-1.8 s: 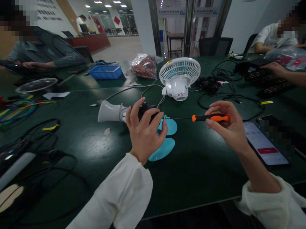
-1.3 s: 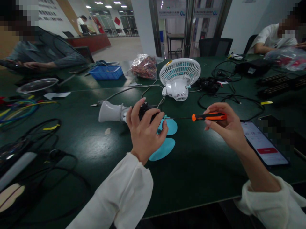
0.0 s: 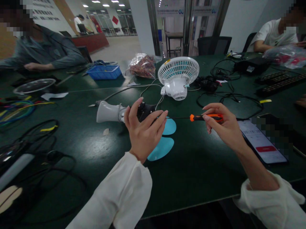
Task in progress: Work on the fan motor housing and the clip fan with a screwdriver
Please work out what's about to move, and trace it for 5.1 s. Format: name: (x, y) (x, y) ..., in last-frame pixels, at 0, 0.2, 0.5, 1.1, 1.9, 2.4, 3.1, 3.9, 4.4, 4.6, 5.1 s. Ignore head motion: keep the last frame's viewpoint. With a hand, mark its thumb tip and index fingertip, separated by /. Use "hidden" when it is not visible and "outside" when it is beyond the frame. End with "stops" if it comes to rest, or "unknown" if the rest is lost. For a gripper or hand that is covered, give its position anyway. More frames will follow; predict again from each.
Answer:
orange and black screwdriver: (201, 118) (201, 117) (200, 116) (200, 117) (198, 118) (198, 118) (198, 119) (196, 120) (193, 121) stops
fan motor assembly with blue blades: (140, 115) (140, 115) (139, 115) (139, 115) (139, 115) (138, 115) (137, 115) (133, 116) (129, 114) stops
left hand: (162, 123)/(170, 113) (162, 122)/(169, 114) (161, 122)/(168, 113) (161, 122)/(167, 113) (161, 122)/(167, 113) (162, 122)/(166, 114) (161, 123)/(166, 114) (160, 123)/(165, 114) (157, 124)/(163, 113) (155, 123)/(161, 110) (151, 120)/(153, 111)
right hand: (204, 119)/(204, 111) (204, 122)/(208, 111) (205, 120)/(208, 111) (202, 120)/(203, 116) (203, 119)/(203, 110) (204, 116)/(202, 107) (201, 121)/(201, 109) (200, 124)/(200, 112) (197, 119)/(193, 116) (195, 127)/(194, 117) (195, 127)/(193, 118)

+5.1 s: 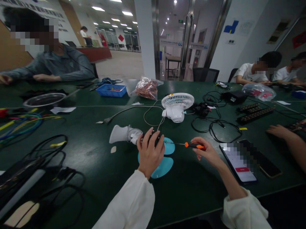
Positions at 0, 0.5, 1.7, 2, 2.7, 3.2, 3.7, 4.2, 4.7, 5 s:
orange and black screwdriver: (192, 146) (192, 144) (184, 135) (184, 137) (185, 136) (186, 136) (186, 139) (186, 137) stops
fan motor assembly with blue blades: (144, 138) (145, 138) (143, 132) (144, 132) (144, 131) (144, 130) (143, 130) (143, 130) (140, 129) (137, 123)
left hand: (162, 144)/(164, 137) (166, 144)/(164, 137) (164, 136)/(164, 129) (165, 135)/(165, 130) (165, 136)/(165, 129) (165, 135)/(166, 129) (166, 135)/(166, 129) (166, 135)/(166, 129) (162, 133)/(162, 127) (157, 124)/(157, 120)
right hand: (194, 150)/(192, 143) (195, 149)/(194, 143) (193, 134)/(194, 124) (191, 136)/(191, 126) (191, 133)/(190, 126) (191, 134)/(191, 126) (188, 133)/(188, 130) (189, 133)/(190, 127) (189, 138)/(189, 128) (189, 134)/(189, 130)

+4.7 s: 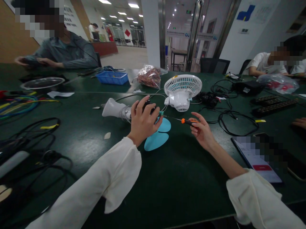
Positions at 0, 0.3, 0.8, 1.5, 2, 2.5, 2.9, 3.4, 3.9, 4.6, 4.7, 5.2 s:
orange and black screwdriver: (187, 122) (188, 120) (193, 121) (188, 123) (187, 123) (186, 129) stops
fan motor assembly with blue blades: (136, 114) (134, 108) (130, 99) stops
left hand: (160, 118)/(161, 110) (155, 108)/(155, 103) (151, 97)/(149, 92) (157, 99)/(155, 89) (176, 112)/(174, 113) (176, 114)/(174, 118) stops
right hand: (193, 125)/(194, 114) (194, 121)/(194, 117) (196, 120)/(197, 119) (192, 128)/(187, 121) (191, 128)/(187, 123) (191, 113)/(193, 109) (187, 97)/(188, 96) (181, 123)/(180, 122) (178, 143)/(176, 143) (177, 158)/(177, 156) (177, 159)/(178, 156) (189, 129)/(187, 122)

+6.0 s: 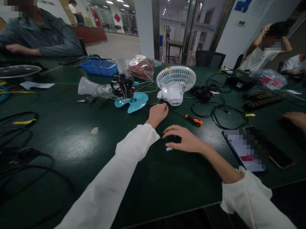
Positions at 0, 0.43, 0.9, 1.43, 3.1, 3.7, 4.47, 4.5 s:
white fan head with grille: (175, 85) (175, 85) (175, 85) (175, 85) (170, 94) (159, 108) stops
left hand: (167, 107)/(165, 109) (167, 107)/(165, 109) (160, 104)/(158, 98) (161, 106)/(159, 100) (155, 118)/(155, 120) (143, 141)/(141, 143) (148, 133)/(142, 139) (148, 133)/(142, 139)
right hand: (168, 146)/(163, 140) (170, 151)/(168, 149) (170, 151)/(167, 149) (186, 125)/(182, 118) (177, 109)/(178, 104) (176, 132)/(174, 115) (174, 134)/(175, 114) (173, 134)/(175, 114)

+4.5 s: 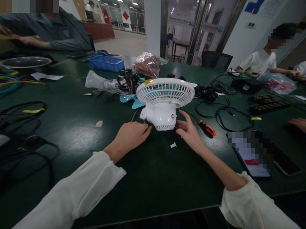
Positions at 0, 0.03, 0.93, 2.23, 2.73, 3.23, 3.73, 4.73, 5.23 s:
small light blue knob: (173, 145) (173, 145) (173, 145) (173, 145) (173, 145) (173, 145) (174, 146) (179, 121) (177, 119)
right hand: (177, 132)/(179, 112) (177, 132)/(179, 112) (172, 136)/(175, 114) (182, 136)/(180, 134) (182, 135)/(178, 135) (179, 139)/(177, 138) (178, 148)/(173, 144) (180, 125)/(179, 117) (178, 123)/(178, 118)

